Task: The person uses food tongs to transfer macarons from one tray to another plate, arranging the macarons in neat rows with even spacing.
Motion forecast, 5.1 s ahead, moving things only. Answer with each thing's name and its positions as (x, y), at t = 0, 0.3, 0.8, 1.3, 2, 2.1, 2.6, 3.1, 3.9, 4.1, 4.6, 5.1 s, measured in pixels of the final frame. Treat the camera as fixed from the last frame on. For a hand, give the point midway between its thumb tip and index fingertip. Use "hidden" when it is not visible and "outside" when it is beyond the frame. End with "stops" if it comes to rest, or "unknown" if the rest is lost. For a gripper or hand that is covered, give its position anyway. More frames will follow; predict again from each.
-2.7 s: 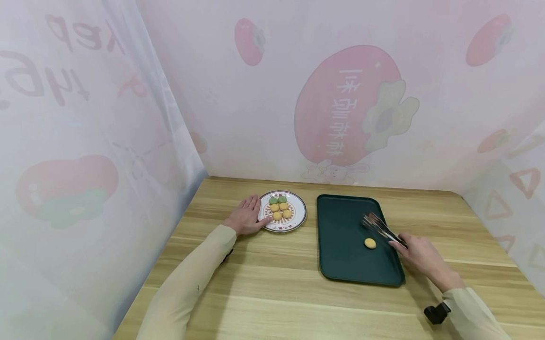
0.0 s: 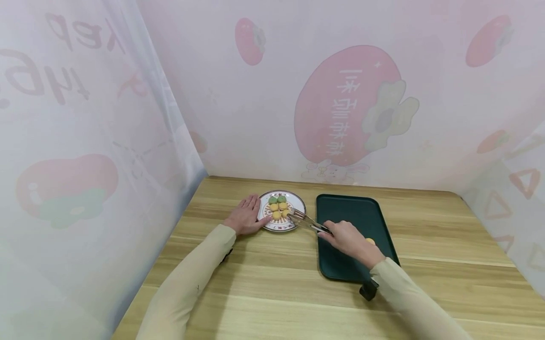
metal food tongs: (310, 223) (305, 225) (300, 227) (299, 227) (305, 226) (307, 227) (321, 229) (338, 233) (366, 238) (374, 241) (383, 244) (387, 248)
pink macaron: (295, 216) (290, 218) (285, 221) (283, 221) stops
right hand: (315, 235) (310, 236) (304, 237) (302, 237) (309, 237) (312, 238) (327, 241) (342, 245) (368, 250) (375, 251) (384, 256) (389, 259)

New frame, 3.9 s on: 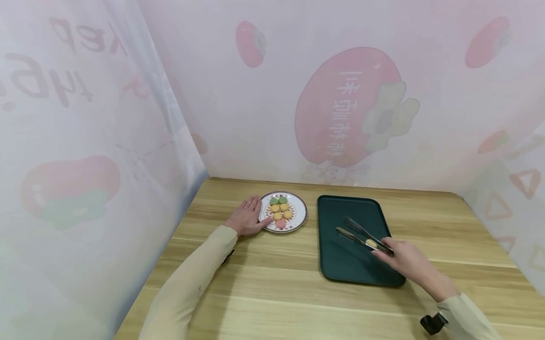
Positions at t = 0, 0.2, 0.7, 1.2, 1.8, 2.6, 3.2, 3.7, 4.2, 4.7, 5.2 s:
metal food tongs: (367, 239) (375, 242) (384, 245) (388, 248) (391, 251) (391, 250) (383, 242) (374, 236) (360, 229) (345, 226) (331, 223)
yellow macaron: (370, 244) (370, 244) (370, 244) (370, 244) (374, 241) (374, 239) (366, 232) (357, 226) (343, 219) (328, 218) (315, 216)
right hand: (369, 251) (376, 252) (385, 257) (390, 260) (394, 262) (392, 262) (383, 254) (374, 246) (362, 241) (346, 237) (333, 233)

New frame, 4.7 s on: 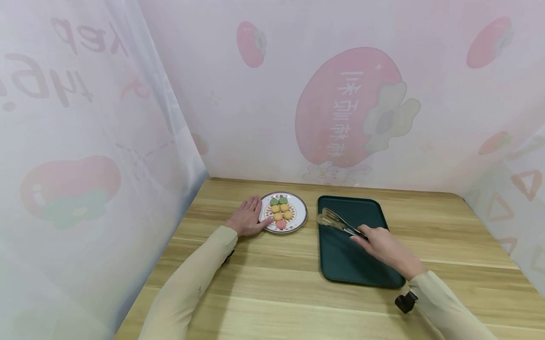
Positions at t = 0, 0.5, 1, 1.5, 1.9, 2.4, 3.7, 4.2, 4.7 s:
metal food tongs: (346, 227) (332, 224) (320, 223) (311, 224) (308, 225) (307, 222) (373, 220) (397, 224) hidden
yellow macaron: (329, 218) (316, 216) (303, 217) (296, 218) (293, 218) (291, 219) stops
right hand: (347, 238) (333, 234) (321, 234) (314, 234) (311, 235) (310, 233) (372, 230) (396, 235) unknown

